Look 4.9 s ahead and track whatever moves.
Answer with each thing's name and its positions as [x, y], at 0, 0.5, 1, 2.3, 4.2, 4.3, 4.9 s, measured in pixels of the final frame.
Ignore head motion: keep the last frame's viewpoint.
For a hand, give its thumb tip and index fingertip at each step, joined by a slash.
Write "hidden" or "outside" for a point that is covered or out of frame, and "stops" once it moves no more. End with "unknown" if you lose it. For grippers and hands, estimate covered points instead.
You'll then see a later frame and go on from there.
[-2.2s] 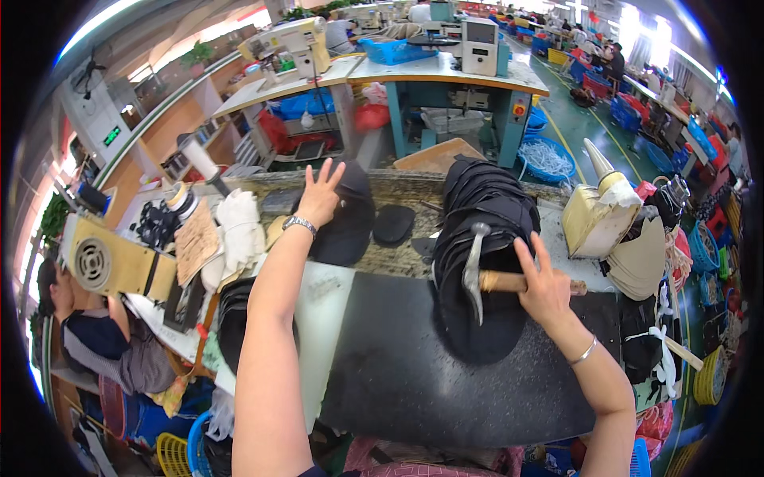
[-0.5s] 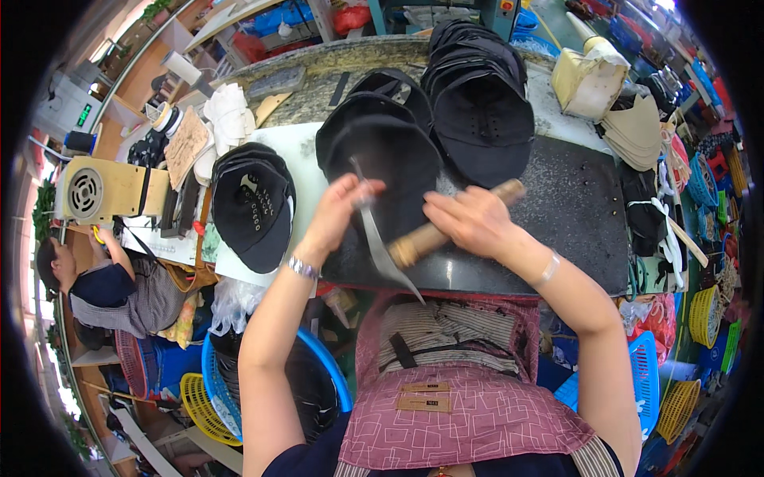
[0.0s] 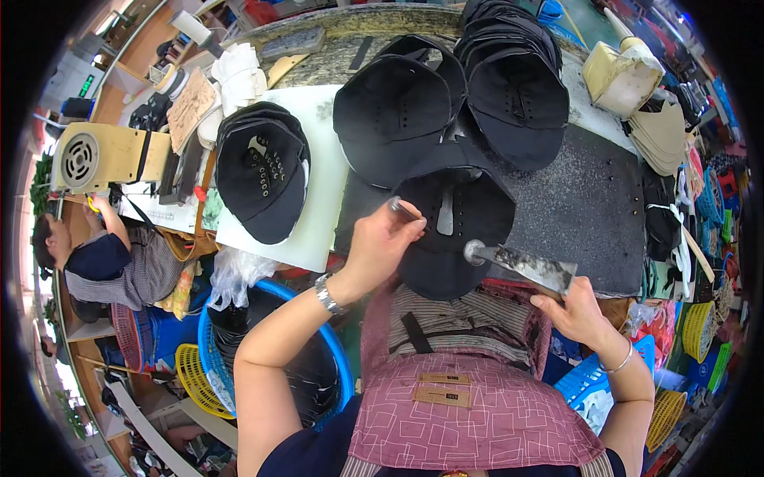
wooden-handled hammer: [537, 274] [626, 208] [601, 168] [527, 214] [559, 241] [573, 227] [579, 237]
small metal punch: [402, 211] [422, 218] [414, 199] [442, 193] [481, 197] [483, 192] [463, 185]
left hand: [415, 221]/[416, 217] [426, 230]/[418, 221] [425, 211]/[417, 209] [439, 195]/[435, 187] [476, 206]/[472, 197] [476, 204]/[473, 195] [465, 206]/[465, 201]
right hand: [533, 301]/[537, 283] [582, 268]/[575, 269] [562, 222]/[561, 211] [538, 239]/[540, 222] [555, 270]/[562, 261] [567, 262]/[571, 249] [564, 267]/[564, 247]

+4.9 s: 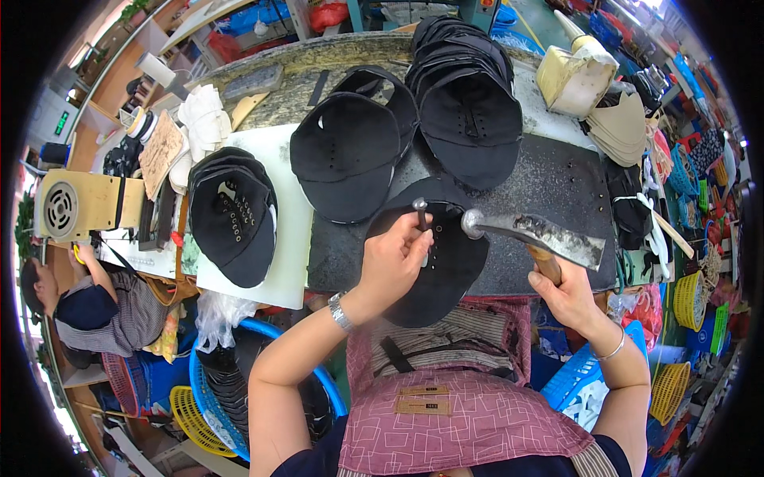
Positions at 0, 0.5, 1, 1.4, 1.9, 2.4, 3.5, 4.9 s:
wooden-handled hammer: [540, 247] [527, 263] [522, 254] [625, 205] [529, 269] [517, 285] [514, 296] [552, 257]
small metal punch: [421, 213] [424, 220] [414, 224] [437, 242] [410, 240] [408, 236] hidden hidden
black shoe upper with white logo: [430, 250] [423, 253] [425, 255] [427, 254] [426, 255] [429, 257] [428, 251] [439, 268]
left hand: [425, 234]/[425, 229] [430, 230]/[427, 224] [428, 238]/[422, 236] [438, 251]/[433, 245] [424, 249]/[422, 248] [423, 247]/[421, 246] [436, 276]/[432, 271] [420, 280]/[429, 244]
right hand: [528, 278]/[527, 259] [535, 291]/[531, 275] [515, 279]/[518, 264] [577, 254]/[580, 253] [519, 291]/[519, 273] [512, 308]/[522, 295] [510, 300]/[516, 298] [453, 272]/[468, 242]

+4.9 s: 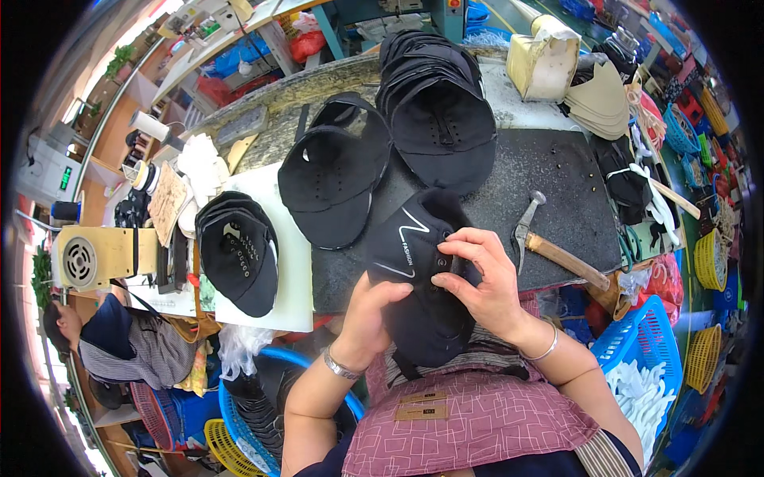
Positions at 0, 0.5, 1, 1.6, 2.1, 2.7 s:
black shoe upper with white logo: [424, 277] [436, 283] [448, 285] [448, 277] [455, 299] [453, 297]
left hand: [408, 290]/[414, 255] [421, 303]/[424, 270] [429, 306]/[446, 289] [436, 307]/[453, 276] [448, 318]/[467, 275] [426, 306]/[446, 272]
right hand: [438, 278]/[445, 248] [454, 283]/[449, 270] [465, 314]/[468, 301] [470, 309]/[495, 291] [478, 322]/[491, 316] [612, 232]/[614, 220]

